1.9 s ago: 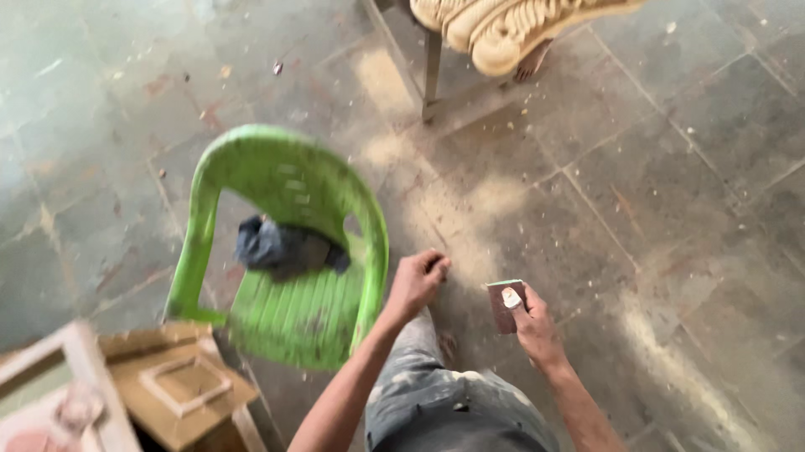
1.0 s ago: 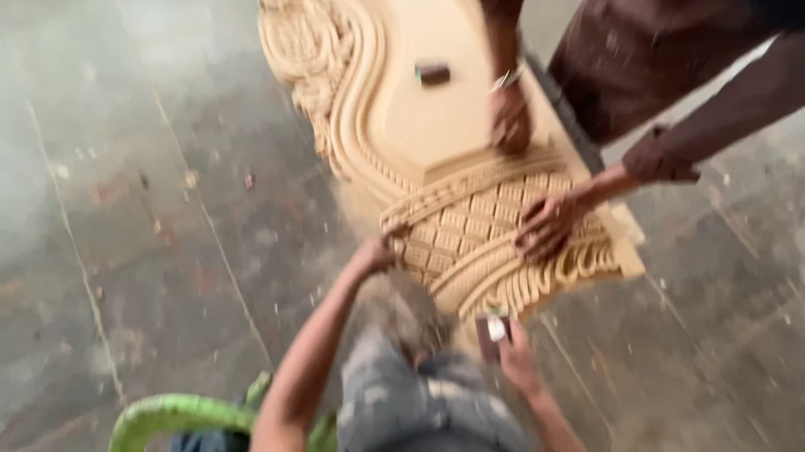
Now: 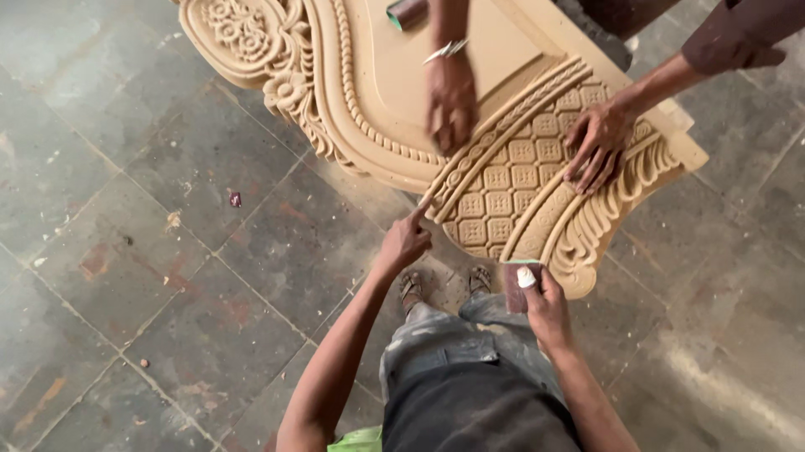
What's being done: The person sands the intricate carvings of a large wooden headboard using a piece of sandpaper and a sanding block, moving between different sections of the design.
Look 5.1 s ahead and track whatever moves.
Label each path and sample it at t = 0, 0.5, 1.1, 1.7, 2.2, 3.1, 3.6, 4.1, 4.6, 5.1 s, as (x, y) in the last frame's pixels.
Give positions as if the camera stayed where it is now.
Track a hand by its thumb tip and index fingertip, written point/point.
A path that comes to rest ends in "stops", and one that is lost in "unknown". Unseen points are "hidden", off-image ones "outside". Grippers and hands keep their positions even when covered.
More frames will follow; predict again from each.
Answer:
folded brown sandpaper with green backing: (521, 286) (538, 332) (533, 371) (554, 371) (536, 371) (513, 378) (517, 378) (538, 355) (545, 328) (536, 317)
left hand: (425, 232)/(429, 195) (451, 302)/(461, 272) (468, 330)/(470, 283) (462, 338)/(469, 305) (469, 329)/(471, 295) (501, 399)/(520, 349) (491, 379)/(514, 364) (508, 347)/(551, 376) (522, 291)/(537, 265) (532, 277)/(549, 253)
right hand: (523, 271)/(518, 262) (550, 318)/(546, 313) (542, 358)/(539, 355) (555, 361)/(555, 359) (537, 362)/(536, 359) (514, 377)/(521, 359) (503, 388)/(535, 356) (547, 347)/(541, 342) (540, 313)/(539, 325) (542, 307)/(547, 322)

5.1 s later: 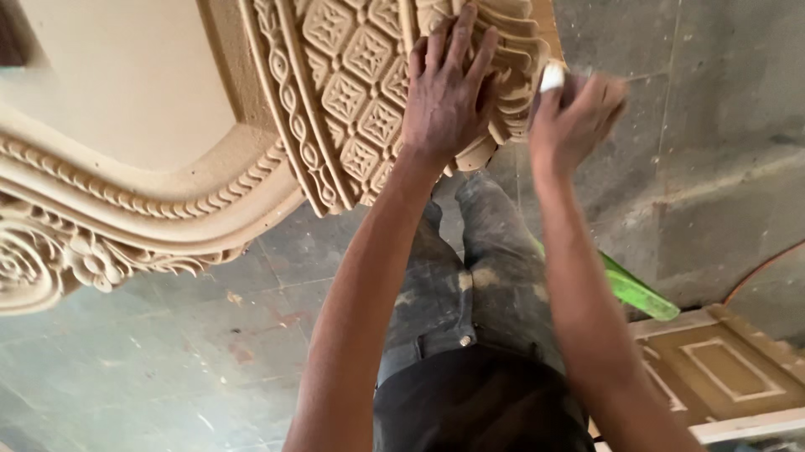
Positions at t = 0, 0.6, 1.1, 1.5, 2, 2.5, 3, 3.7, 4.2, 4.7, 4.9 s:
folded brown sandpaper with green backing: (562, 92) (570, 98) (549, 147) (529, 172) (603, 161) (551, 126) (535, 203) (576, 173) (592, 180) (591, 146) (573, 127)
left hand: (499, 80)/(492, 26) (494, 93)/(491, 41) (491, 94)/(490, 43) (488, 98)/(487, 49) (491, 102)/(491, 56) (488, 98)/(481, 45) (473, 146)/(464, 103) (540, 234)/(519, 189) (529, 182)/(514, 123) (516, 174)/(514, 128) (522, 191)/(510, 143)
right hand: (559, 73)/(582, 81) (574, 79)/(607, 52) (558, 125)/(555, 120) (536, 153)/(555, 151) (647, 142)/(604, 139) (570, 100)/(568, 109) (549, 174)/(538, 182) (603, 148)/(579, 163) (622, 152)/(592, 164) (610, 118)/(584, 140) (593, 97)/(559, 120)

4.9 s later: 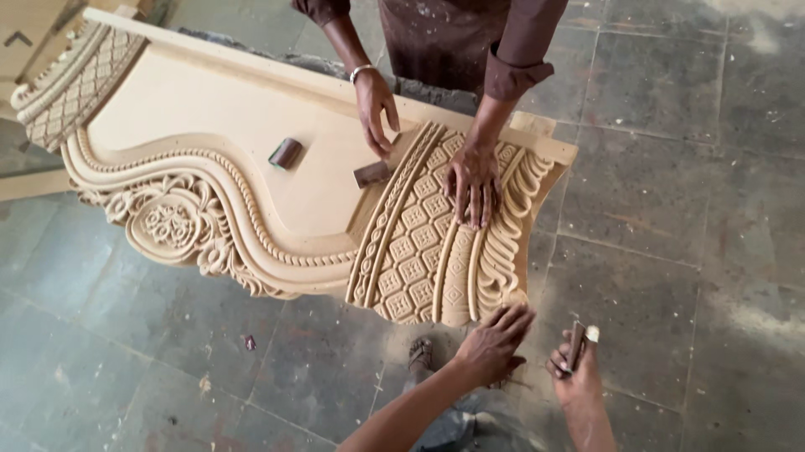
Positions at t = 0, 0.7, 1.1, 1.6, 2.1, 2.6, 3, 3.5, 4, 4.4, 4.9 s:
folded brown sandpaper with green backing: (575, 347) (577, 347) (576, 353) (576, 323) (509, 242) (498, 246) (491, 226) (482, 221) (502, 231) (560, 354) (608, 367)
left hand: (523, 363)/(526, 321) (515, 355)/(531, 318) (481, 344)/(503, 316) (548, 344)/(544, 304) (478, 237)/(507, 233) (468, 234)/(492, 242) (469, 234)/(492, 229) (465, 230)/(488, 223) (479, 248)/(504, 249) (541, 351)/(550, 381) (553, 343)/(555, 308)
right hand: (594, 331)/(566, 336) (597, 333)/(569, 336) (590, 343)/(572, 344) (592, 322)/(578, 317) (581, 300)/(555, 294) (558, 326)/(540, 326) (560, 341)/(544, 340) (551, 340)/(535, 341) (550, 335)/(537, 330) (565, 354)/(559, 346) (622, 351)/(619, 353)

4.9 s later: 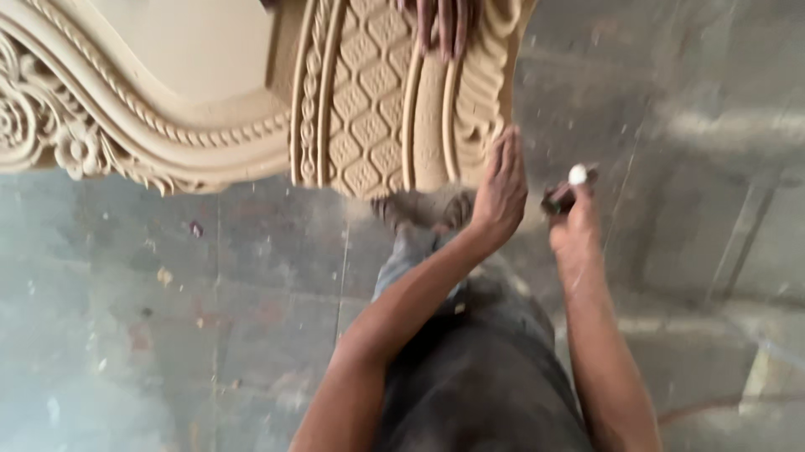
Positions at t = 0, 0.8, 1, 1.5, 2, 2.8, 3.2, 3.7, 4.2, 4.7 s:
folded brown sandpaper with green backing: (567, 192) (477, 212) (489, 209) (517, 118) (515, 117) (517, 119) (517, 124) stops
left hand: (515, 187)/(513, 147) (474, 249)/(462, 191) (462, 216)/(462, 188) (437, 200)/(457, 179) (438, 186)/(452, 174) (459, 182)/(469, 177) (464, 179)/(471, 173) (441, 189)/(467, 176) (454, 180)/(454, 173) (459, 183)/(465, 180)
right hand: (581, 173)/(577, 175) (479, 217)/(483, 207) (501, 201)/(492, 198) (519, 115)/(522, 108) (518, 118)/(518, 108) (524, 119)/(525, 111) (529, 122)/(520, 119) stops

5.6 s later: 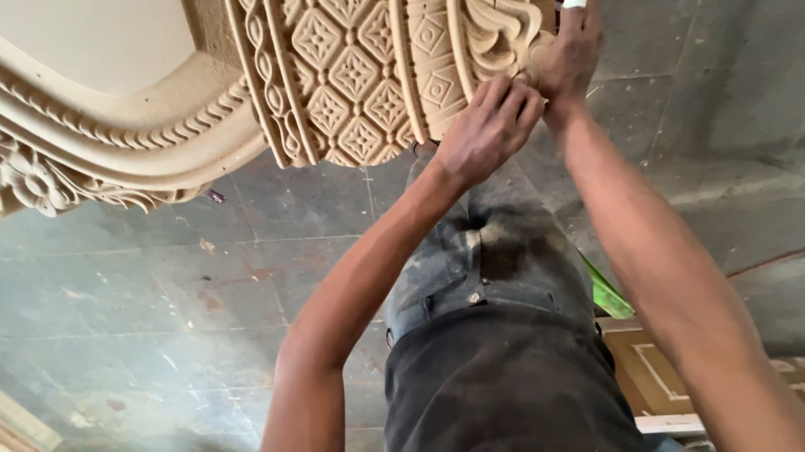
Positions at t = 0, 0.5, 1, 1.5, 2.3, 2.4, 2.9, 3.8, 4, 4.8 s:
folded brown sandpaper with green backing: (562, 13) (553, 3) (550, 5) (547, 22) (543, 10) (543, 13) (543, 16) (546, 7) (545, 8) (551, 37)
left hand: (510, 116)/(527, 90) (486, 117)/(506, 93) (497, 126)/(515, 102) (500, 128)/(512, 109) (460, 123)/(484, 103) (434, 120)/(471, 102) (469, 122)/(502, 96) (497, 117)/(507, 101) (485, 124)/(490, 106) (492, 139)/(507, 114)
right hand: (536, 23)/outside (554, 13)/outside (536, 21)/outside (534, 23)/(544, 14) (544, 26)/(543, 10) (547, 25)/(546, 6) (557, 15)/(541, 24) (552, 13)/(543, 11) (560, 10)/(540, 14) (540, 47)/(554, 17)

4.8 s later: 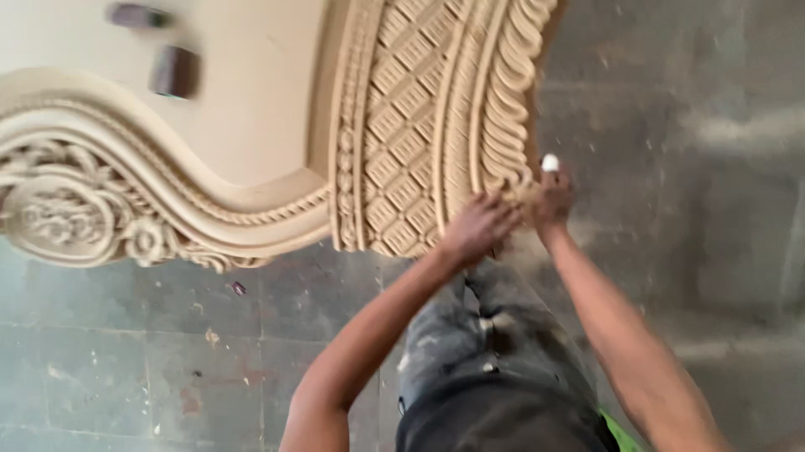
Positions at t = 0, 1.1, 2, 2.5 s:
folded brown sandpaper with green backing: (546, 176) (579, 238) (592, 231) (582, 261)
left hand: (504, 228)/(515, 212) (550, 232)/(545, 221) (574, 247)/(575, 238) (576, 277)/(558, 266)
right hand: (538, 181)/(548, 164) (595, 254)/(566, 224) (580, 238)/(570, 214) (593, 269)/(571, 245)

